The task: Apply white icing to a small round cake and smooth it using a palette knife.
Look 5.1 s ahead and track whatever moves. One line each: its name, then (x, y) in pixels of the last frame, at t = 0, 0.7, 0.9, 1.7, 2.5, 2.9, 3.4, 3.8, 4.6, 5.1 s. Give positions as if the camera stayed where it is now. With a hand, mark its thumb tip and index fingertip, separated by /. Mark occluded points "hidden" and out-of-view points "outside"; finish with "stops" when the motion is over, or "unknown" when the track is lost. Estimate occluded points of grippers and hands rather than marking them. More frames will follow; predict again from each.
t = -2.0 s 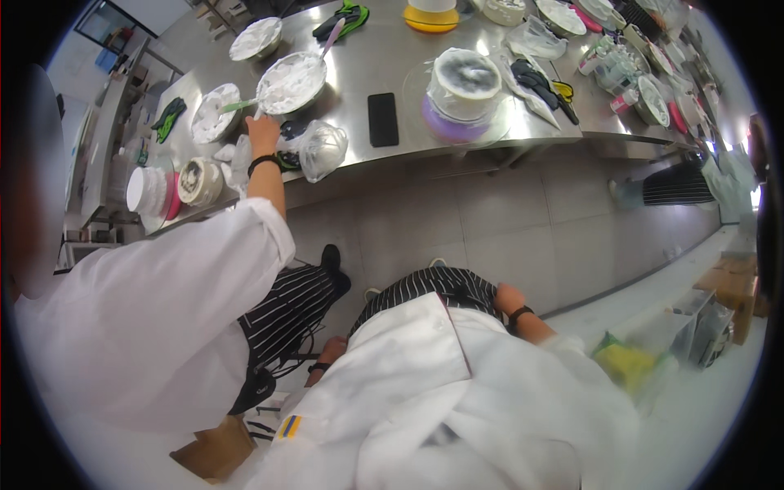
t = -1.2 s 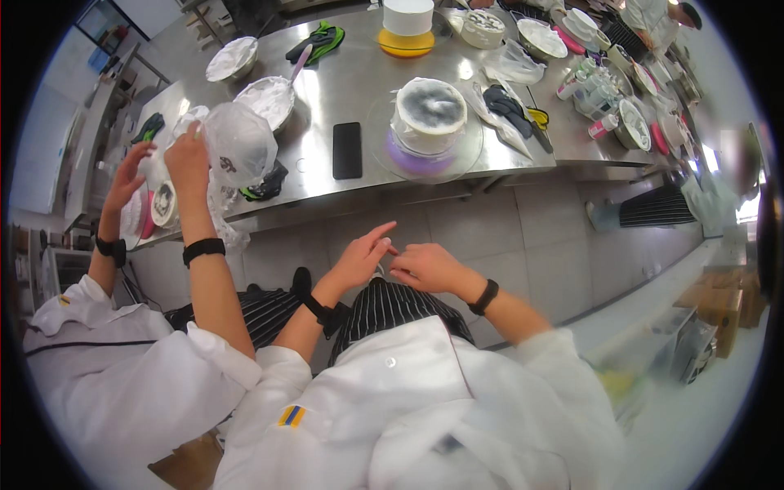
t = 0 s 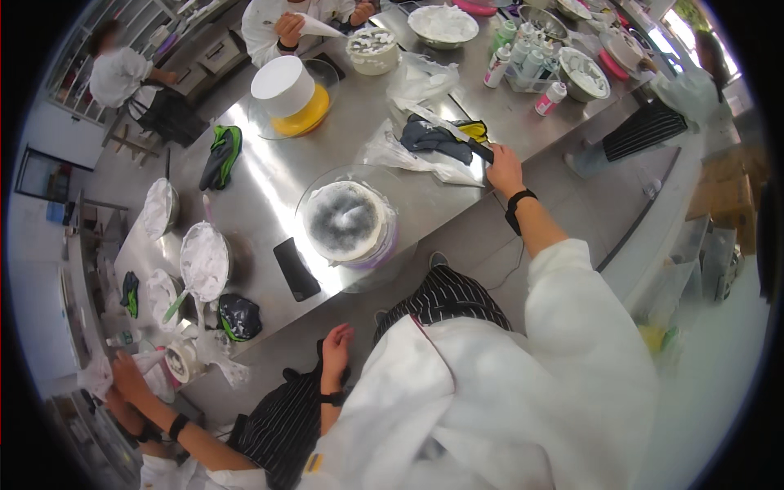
black-handled palette knife: (456, 134) (495, 131) (454, 131) (327, 190) (413, 198) (454, 183) (438, 171) (397, 208) (308, 222) (311, 170)
left hand: (347, 336)/(347, 325) (369, 305)/(364, 293) (363, 294)/(357, 277) (346, 292)/(351, 270) (348, 313)/(356, 300) (385, 322)/(393, 313) (418, 300)/(419, 294) (397, 318)/(396, 311) (351, 294)/(352, 273) (342, 293)/(346, 274)
right hand: (493, 165)/(492, 147) (514, 177)/(520, 180) (480, 179)/(473, 175) (325, 203)/(297, 167) (441, 237)/(431, 243) (480, 222)/(475, 217) (480, 215)/(463, 201) (460, 220)/(435, 198) (324, 219)/(297, 222) (308, 238)/(312, 234)

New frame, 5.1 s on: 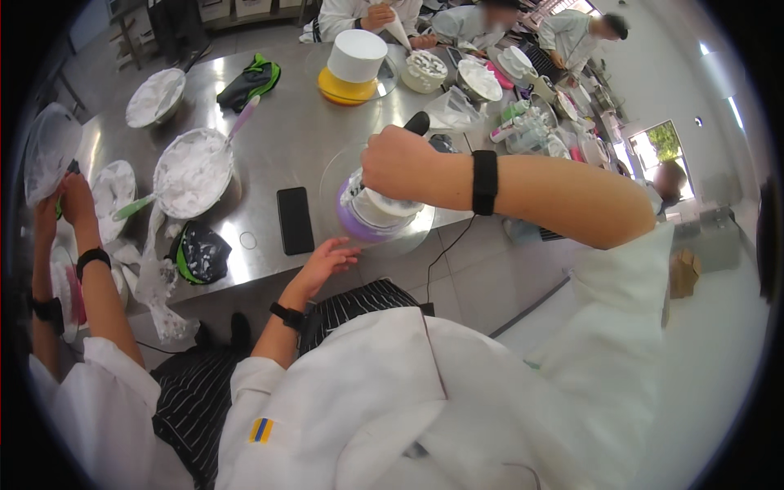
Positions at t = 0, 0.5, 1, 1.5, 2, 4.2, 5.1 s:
black-handled palette knife: (414, 126) (405, 129) (396, 134) (404, 130) (237, 172) (310, 143) (367, 181)
purple turntable with glass top: (364, 220) (364, 221) (362, 224) (354, 226) (343, 220) (343, 220) (354, 225)
left hand: (345, 256)/(349, 241) (345, 250)/(347, 237) (344, 248)/(342, 230) (337, 245)/(335, 226) (231, 233)/(225, 221) (304, 243)/(303, 225) (340, 252)/(335, 224)
right hand: (388, 177)/(392, 175) (389, 179)/(392, 180) (383, 183)/(387, 184) (387, 185)/(393, 185) (258, 151)/(258, 153) (337, 138)/(332, 139) (397, 169)/(402, 166)

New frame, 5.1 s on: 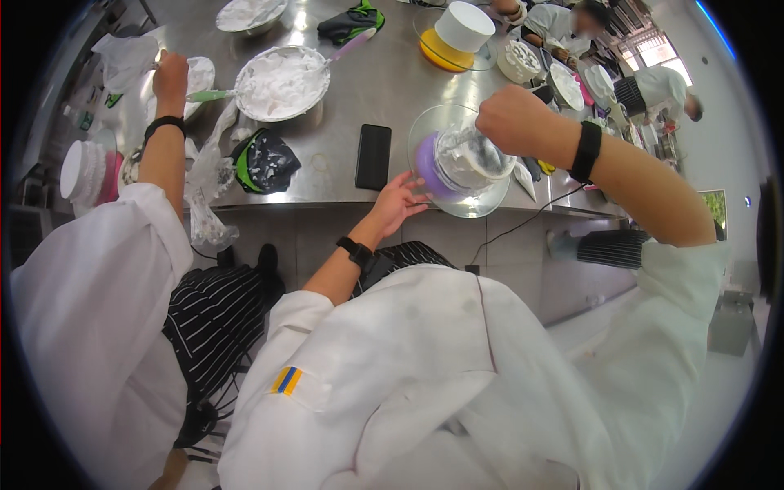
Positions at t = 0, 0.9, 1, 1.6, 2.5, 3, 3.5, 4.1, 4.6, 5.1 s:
black-handled palette knife: (469, 132) (465, 154) (465, 154) (520, 112) (447, 131) (319, 83) (311, 95) (326, 76) (453, 89) (487, 127)
left hand: (413, 198)/(411, 172) (415, 196)/(416, 167) (415, 195)/(415, 166) (418, 199)/(419, 171) (407, 195)/(409, 170) (297, 140)/(279, 132) (295, 133)/(272, 122) (303, 142)/(288, 132) (397, 196)/(402, 188) (414, 199)/(419, 181)
right hand: (500, 130)/(505, 129) (488, 132)/(493, 134) (488, 133)/(493, 134) (486, 141)/(490, 143) (497, 112)/(482, 110) (354, 71)/(352, 73) (336, 79)/(345, 85) (346, 64)/(341, 67) (505, 77)/(492, 79) (524, 128)/(516, 126)

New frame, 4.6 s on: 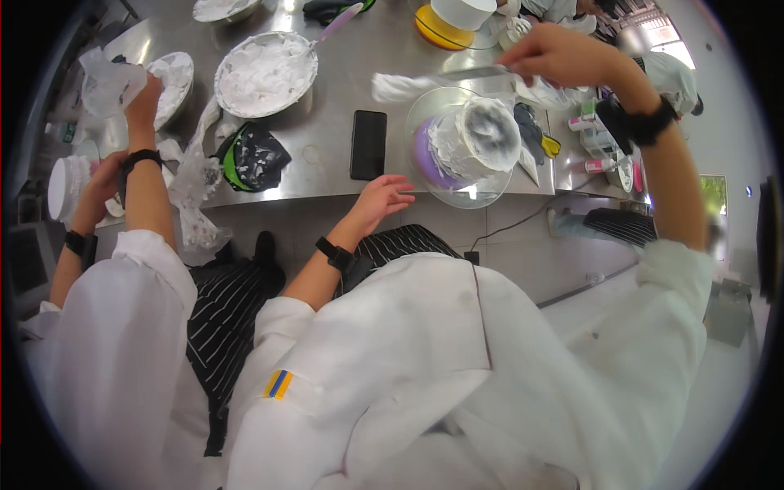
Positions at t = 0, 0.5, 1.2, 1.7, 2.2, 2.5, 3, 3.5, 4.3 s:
black-handled palette knife: (456, 77) (494, 120) (480, 103) (469, 97) (549, 86) (546, 82) (548, 104) (547, 142) (573, 134)
small round iced cake: (479, 137) (486, 143) (484, 141) (483, 139) (478, 147) (477, 149) (475, 158) (489, 148) (488, 132)
left hand: (396, 187)/(400, 177) (414, 190)/(418, 170) (410, 189)/(411, 160) (411, 191)/(411, 159) (420, 191)/(419, 162) (421, 194)/(418, 163) (428, 196)/(415, 164) (444, 200)/(431, 156) (441, 191)/(427, 144)
right hand: (516, 66)/(500, 67) (534, 122)/(526, 118) (518, 101)/(516, 103) (512, 93)/(508, 90) (506, 119)/(505, 120) (504, 120)/(504, 123) (510, 142)/(514, 146) (578, 171)/(570, 155) (589, 174)/(583, 156)

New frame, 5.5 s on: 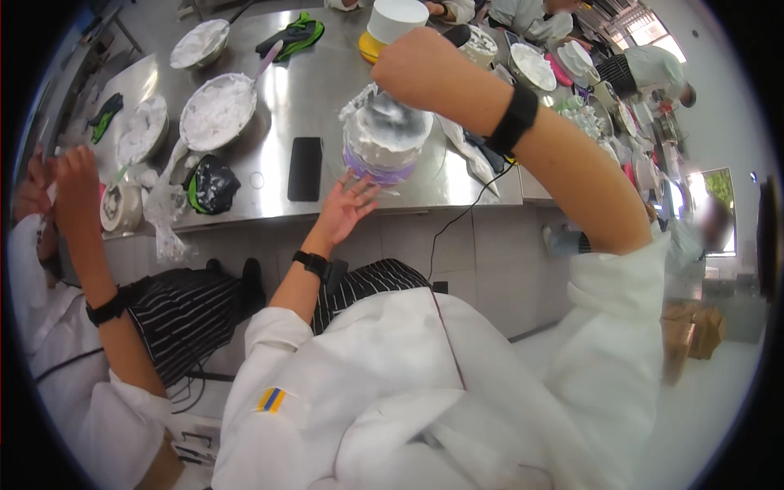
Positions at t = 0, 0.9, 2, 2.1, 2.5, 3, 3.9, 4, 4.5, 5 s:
black-handled palette knife: (368, 94) (398, 46) (420, 109) (481, 130) (565, 177) (483, 175) (488, 166) (524, 146) (566, 143) (561, 153)
left hand: (360, 200)/(356, 169) (338, 192)/(348, 166) (320, 206)/(330, 188) (311, 208)/(326, 199) (283, 196)/(302, 191) (317, 207)/(337, 198) (325, 211)/(332, 201) (325, 215)/(330, 206) (330, 256)/(327, 250) (339, 253)/(336, 250)
right hand: (402, 78)/(400, 80) (371, 97)/(373, 98) (463, 142)/(453, 121) (500, 169)/(488, 154) (564, 197)/(550, 191) (506, 196)/(499, 205) (504, 198)/(498, 205) (529, 174)/(522, 177) (562, 154)/(555, 147) (552, 173)/(548, 164)

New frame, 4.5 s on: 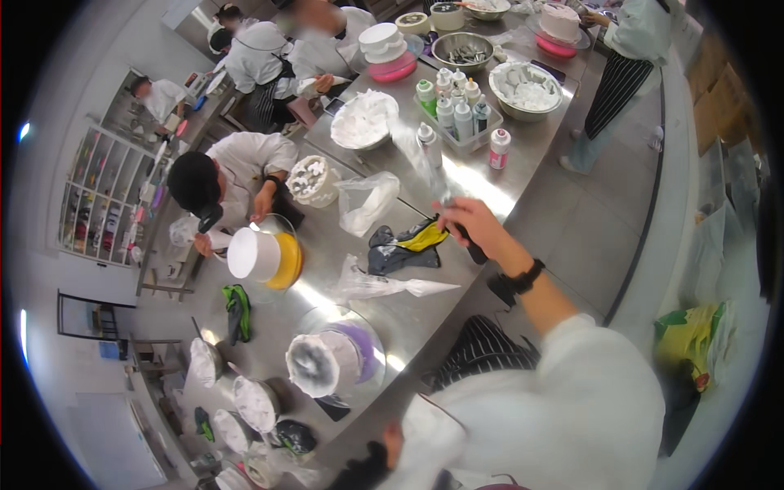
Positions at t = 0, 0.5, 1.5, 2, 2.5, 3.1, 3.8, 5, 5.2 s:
black-handled palette knife: (441, 194) (445, 215) (394, 304) (368, 364) (329, 390) (274, 421) (265, 426) (256, 433) (258, 422)
left hand: (397, 420)/(394, 415) (404, 409)/(403, 405) (404, 415)/(405, 412) (395, 442)/(397, 437) (370, 444)/(376, 442) (299, 425)/(299, 413) (283, 418)/(283, 415) (307, 422)/(303, 411) (335, 415)/(337, 400)
right hand: (448, 215)/(438, 213) (456, 253)/(447, 245) (418, 333)/(426, 327) (398, 388)/(407, 375) (341, 420)/(340, 409) (290, 437)/(290, 429) (268, 427)/(276, 427) (267, 435)/(278, 444) (275, 440)/(291, 442)

